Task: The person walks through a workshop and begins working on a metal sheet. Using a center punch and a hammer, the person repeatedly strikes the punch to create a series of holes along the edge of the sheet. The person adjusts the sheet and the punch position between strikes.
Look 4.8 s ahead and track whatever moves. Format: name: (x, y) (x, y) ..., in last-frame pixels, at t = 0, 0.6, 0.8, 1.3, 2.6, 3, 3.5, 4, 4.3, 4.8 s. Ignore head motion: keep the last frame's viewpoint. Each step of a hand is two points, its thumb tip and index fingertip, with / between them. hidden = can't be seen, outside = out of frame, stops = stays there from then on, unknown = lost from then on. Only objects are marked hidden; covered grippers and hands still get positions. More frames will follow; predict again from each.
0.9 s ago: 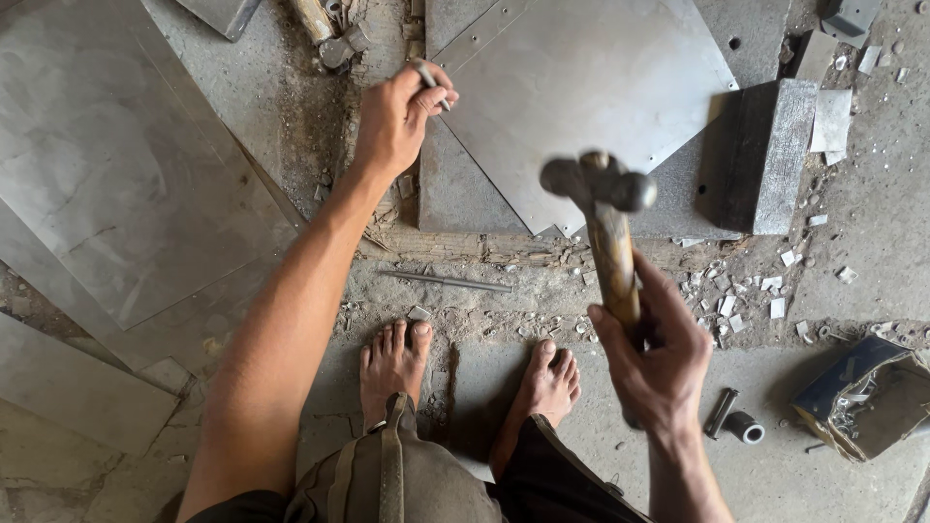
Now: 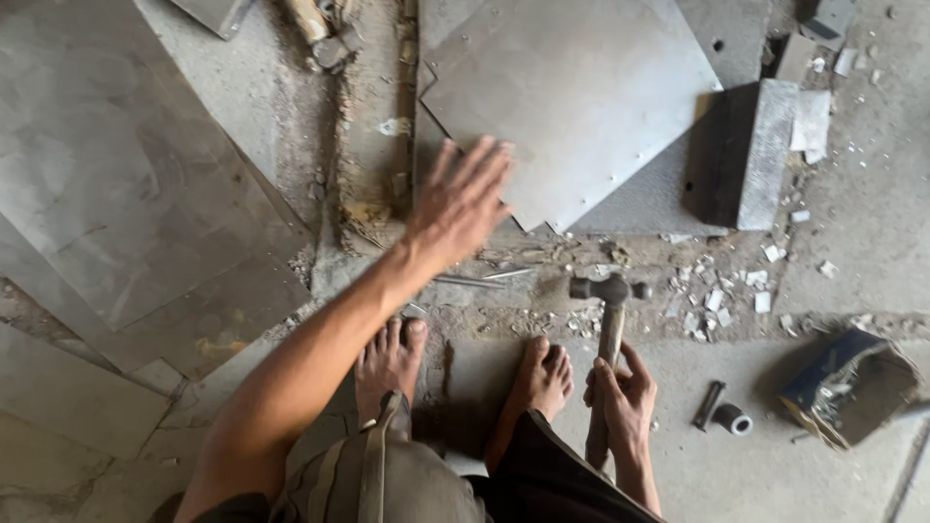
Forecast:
metal sheet with punched holes: (567, 99) (490, 128) (498, 133) (1, 192) outside hidden hidden hidden hidden hidden
metal sheet with scribed lines: (116, 160) (116, 160) (116, 160) hidden (153, 147) (147, 132) (415, 116) (463, 90) (465, 114) (474, 110)
left hand: (509, 214)/(510, 173) (365, 159)/(345, 134) (385, 138)/(387, 152) outside/(32, 351) (117, 261)/(133, 272) outside (478, 205)/(479, 124) (488, 217)/(524, 129) (494, 231)/(529, 137) (497, 225)/(533, 125)
right hand: (596, 361)/(612, 335) (604, 353)/(609, 332) (584, 345)/(587, 322) (545, 312)/(548, 289) (568, 318)/(568, 302) (559, 346)/(559, 328) (570, 368)/(573, 350) (569, 328)/(567, 311) (596, 271)/(590, 259) (591, 114)/(620, 60)

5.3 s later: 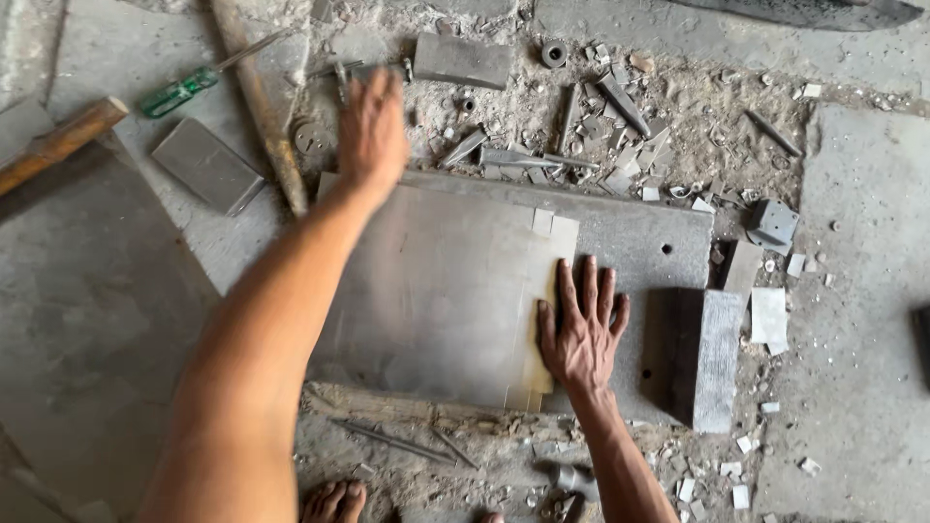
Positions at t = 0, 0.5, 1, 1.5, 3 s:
ball-peen hammer with wooden handle: (571, 498) (571, 498) (571, 498) outside outside
short thick steel chisel: (378, 70) (392, 72) (499, 343) (502, 342) (522, 354)
left hand: (394, 108)/(395, 98) (398, 74)/(397, 72) (511, 358)/(518, 344) (512, 353)/(517, 336) (527, 369)/(534, 359)
right hand: (545, 303)/(570, 261) (544, 301)/(568, 259) (575, 451)/(591, 429) outside outside

